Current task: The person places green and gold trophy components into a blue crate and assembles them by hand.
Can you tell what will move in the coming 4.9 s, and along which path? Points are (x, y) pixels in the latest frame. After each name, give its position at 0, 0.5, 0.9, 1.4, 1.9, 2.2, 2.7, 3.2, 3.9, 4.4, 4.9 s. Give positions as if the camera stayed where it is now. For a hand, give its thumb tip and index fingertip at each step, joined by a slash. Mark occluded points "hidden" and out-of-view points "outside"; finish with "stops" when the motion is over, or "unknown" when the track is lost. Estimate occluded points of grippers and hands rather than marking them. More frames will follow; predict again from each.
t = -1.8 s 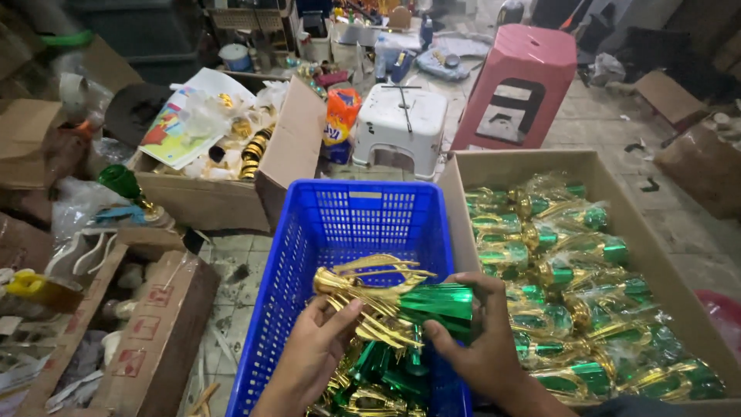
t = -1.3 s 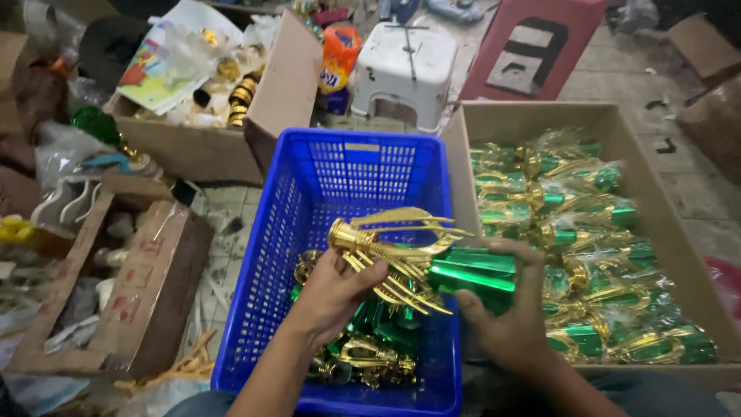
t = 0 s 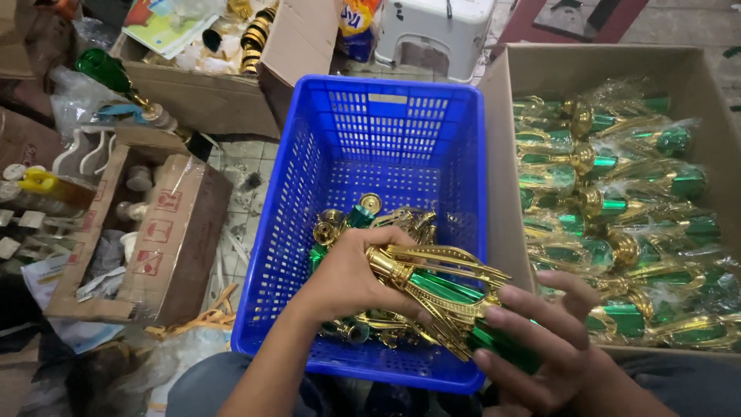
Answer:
green and gold trophy body: (452, 303) (458, 296) (445, 291) (376, 330) (373, 341) (390, 343) (386, 337) (359, 243) (323, 190) (412, 216) (452, 238)
round gold trophy lid: hidden hidden hidden hidden hidden hidden hidden hidden hidden (563, 206) (541, 236)
left hand: (430, 318)/(423, 266) (439, 314)/(424, 253) (429, 308)/(410, 254) (369, 359)/(356, 228) (364, 369)/(369, 264) (376, 363)/(386, 289) (371, 352)/(385, 272) (316, 282)/(323, 211) (303, 221)/(293, 182) (336, 195)/(369, 182) (384, 228)/(400, 215)
right hand: outside/(481, 353) (526, 338)/(498, 298) (500, 332)/(478, 289) (432, 385)/(414, 353) (432, 388)/(413, 357) (453, 370)/(435, 346) (442, 391)/(437, 361) (484, 246)/(452, 246) (352, 260)/(347, 255) (514, 228)/(546, 182) (520, 257)/(498, 194)

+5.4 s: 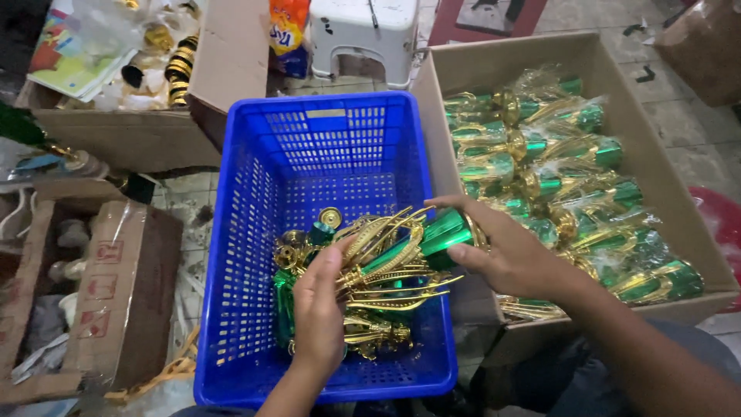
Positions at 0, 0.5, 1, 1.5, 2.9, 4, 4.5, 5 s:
green and gold trophy body: (399, 255) (407, 262) (411, 268) (408, 274) (408, 262) (399, 280) (427, 279) (409, 273)
round gold trophy lid: (476, 232) (480, 241) (483, 250) (484, 265) (472, 240) hidden hidden hidden
left hand: (334, 252)/(358, 234) (405, 289)/(372, 242) (400, 292)/(370, 247) (393, 298)/(367, 248) (388, 271)/(366, 254) (394, 275)/(382, 275) (407, 278)/(409, 279) (408, 289)/(368, 259)
right hand: (447, 245)/(429, 203) (464, 235)/(426, 221) (447, 291)/(435, 238) (442, 300)/(443, 246) (478, 220)/(454, 195) (439, 231)/(397, 234) (479, 201)/(423, 217) (472, 203)/(421, 206)

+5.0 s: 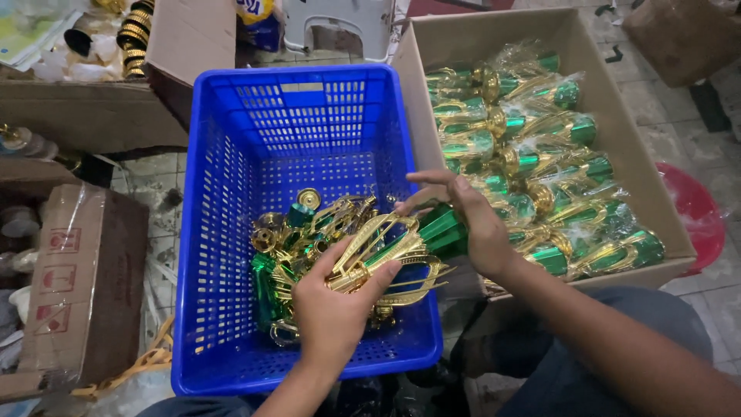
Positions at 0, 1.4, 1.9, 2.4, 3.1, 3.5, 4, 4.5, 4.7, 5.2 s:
green and gold trophy body: (396, 250) hidden hidden (516, 197) (419, 282) (459, 263) (479, 259) (476, 238) (465, 240) (449, 225)
round gold trophy lid: hidden hidden hidden hidden (398, 271) (432, 214) (465, 183) (471, 143) (458, 143) (474, 146)
clear plastic bag: hidden hidden hidden (397, 324) (354, 245) (329, 225) (343, 231) (390, 229) (384, 213) (381, 204)
left hand: (395, 266)/(352, 238) (401, 396)/(389, 385) (393, 381)/(381, 372) (360, 322)/(373, 309) (357, 232)/(357, 241) (253, 234)/(266, 196) (261, 214)/(268, 186) (295, 250)/(293, 269) (410, 259)/(392, 239) (331, 226)/(348, 200)

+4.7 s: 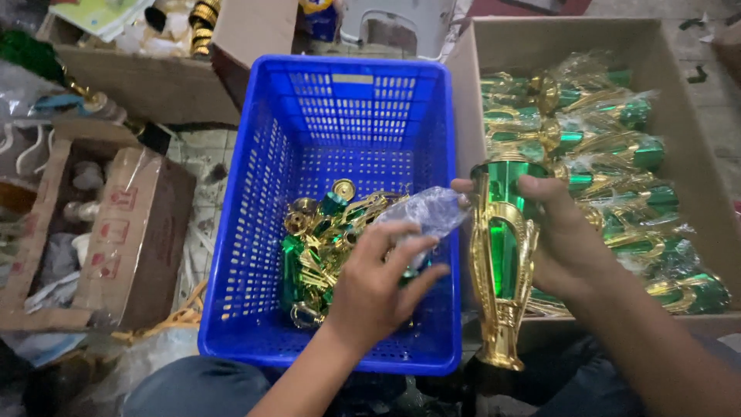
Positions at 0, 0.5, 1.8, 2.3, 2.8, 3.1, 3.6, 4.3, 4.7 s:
green and gold trophy body: (504, 257) (489, 239) (476, 266) (464, 284) (470, 281) (480, 225) (441, 249) (427, 252) (426, 261)
round gold trophy lid: (509, 156) (527, 161) (453, 258) (439, 277) (444, 276) (492, 216) (464, 252) (451, 213) (470, 229)
clear plastic bag: (423, 218) (420, 208) (352, 197) (409, 234) (375, 225) (379, 205) (398, 237) (415, 264) (419, 306)
left hand: (442, 268)/(428, 245) (368, 223)/(388, 201) (350, 224)/(349, 186) (376, 226)/(396, 214) (322, 223)/(329, 213) (330, 223)/(335, 188) (371, 249)/(387, 227) (433, 280)/(411, 242) (438, 296)/(417, 259)
right hand: (518, 183)/(457, 188) (516, 188)/(479, 163) (457, 303)/(439, 232) (451, 328)/(424, 257) (456, 321)/(426, 252) (470, 258)/(474, 182) (433, 288)/(468, 210) (458, 223)/(427, 199) (478, 255)/(444, 219)

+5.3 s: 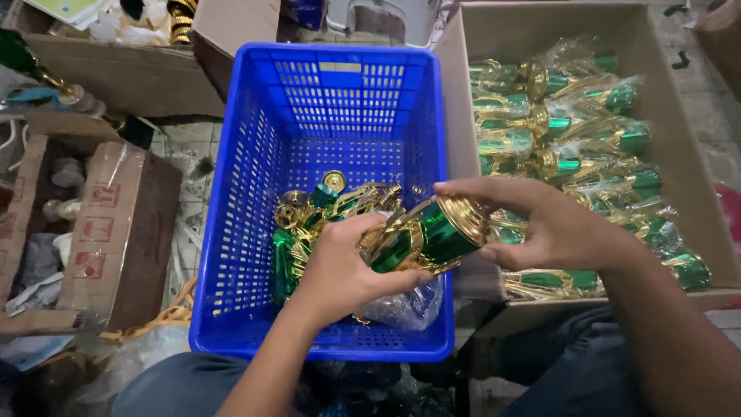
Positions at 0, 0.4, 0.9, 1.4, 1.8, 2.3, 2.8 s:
green and gold trophy body: (411, 243) (418, 278) (418, 279) (411, 276) (412, 280) (408, 283) (403, 285)
round gold trophy lid: (463, 218) (473, 226) (472, 222) (459, 224) (459, 226) (452, 228) (451, 230)
clear plastic bag: (408, 303) (409, 356) (414, 351) (404, 350) stops
left hand: (431, 277)/(414, 236) (433, 288)/(428, 267) (436, 280)/(420, 281) (433, 291)/(386, 231) (434, 289)/(422, 279) (431, 281)/(402, 290) (424, 278)/(383, 287)
right hand: (476, 253)/(440, 188) (472, 279)/(435, 199) (463, 264)/(437, 204) (440, 272)/(416, 205) (444, 267)/(420, 219) (444, 258)/(422, 214) (433, 250)/(413, 214)

